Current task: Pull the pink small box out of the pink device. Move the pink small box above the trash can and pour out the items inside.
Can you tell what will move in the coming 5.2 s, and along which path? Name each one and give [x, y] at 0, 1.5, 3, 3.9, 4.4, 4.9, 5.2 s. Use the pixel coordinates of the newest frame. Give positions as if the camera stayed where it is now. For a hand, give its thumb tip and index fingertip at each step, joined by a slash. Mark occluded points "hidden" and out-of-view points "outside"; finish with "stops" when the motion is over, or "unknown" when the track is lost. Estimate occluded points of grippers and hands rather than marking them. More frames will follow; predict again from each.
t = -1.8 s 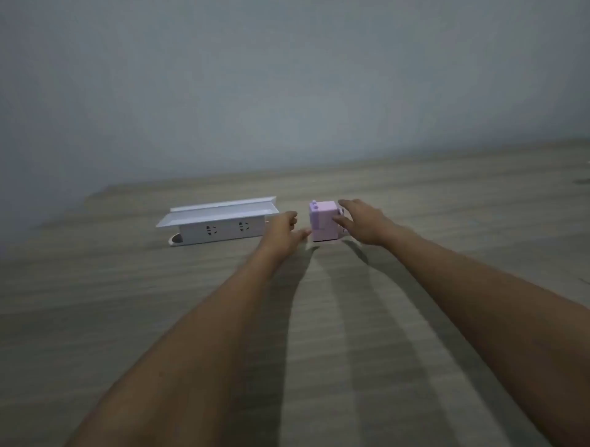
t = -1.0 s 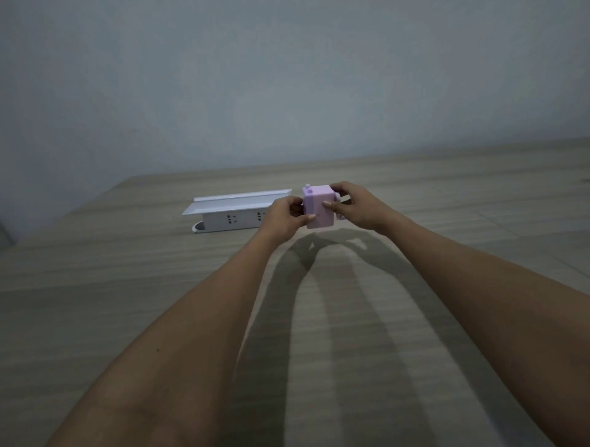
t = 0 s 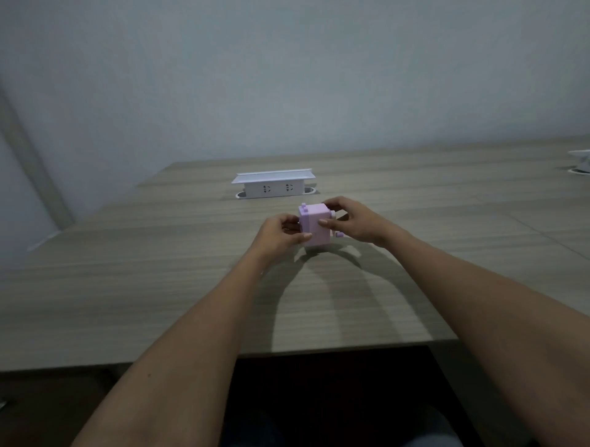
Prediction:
small pink drawer box: hidden [282, 243] [570, 225] outside outside outside outside
left hand: [308, 240]/[300, 225] [273, 254]/[267, 231] [556, 238]/[531, 202] outside outside outside outside
right hand: [322, 222]/[322, 207] [327, 240]/[327, 222] outside/[581, 215] outside outside outside outside

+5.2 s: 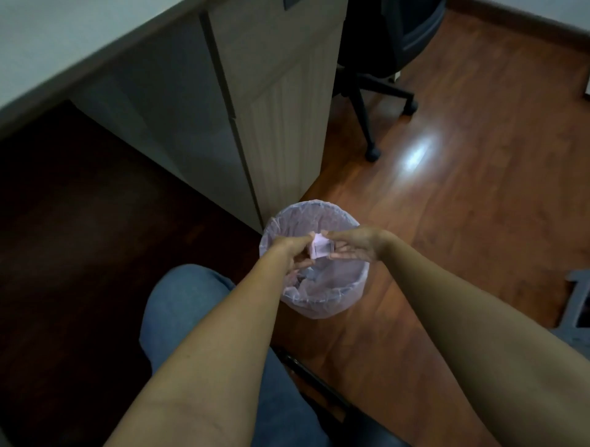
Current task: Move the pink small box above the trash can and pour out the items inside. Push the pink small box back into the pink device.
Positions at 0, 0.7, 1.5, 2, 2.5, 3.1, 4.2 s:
small pink drawer box: [321, 246] [315, 237] [316, 238] [325, 185] [294, 7] hidden hidden
left hand: [316, 232]/[304, 241] [310, 227]/[298, 232] [315, 229]/[300, 234] [322, 199]/[307, 178] [281, 61]/[261, 7] unknown
right hand: [321, 233]/[323, 240] [315, 229]/[319, 234] [320, 231]/[319, 236] [335, 196]/[335, 181] [321, 36]/outside unknown

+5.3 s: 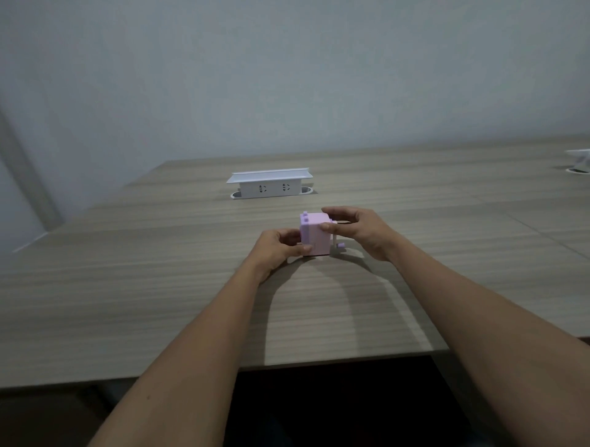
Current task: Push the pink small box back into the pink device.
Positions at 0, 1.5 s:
pink pencil sharpener: [316, 233] [326, 183]
left hand: [310, 253]/[308, 238] [322, 177]/[318, 166]
right hand: [324, 229]/[323, 212] [335, 176]/[331, 168]

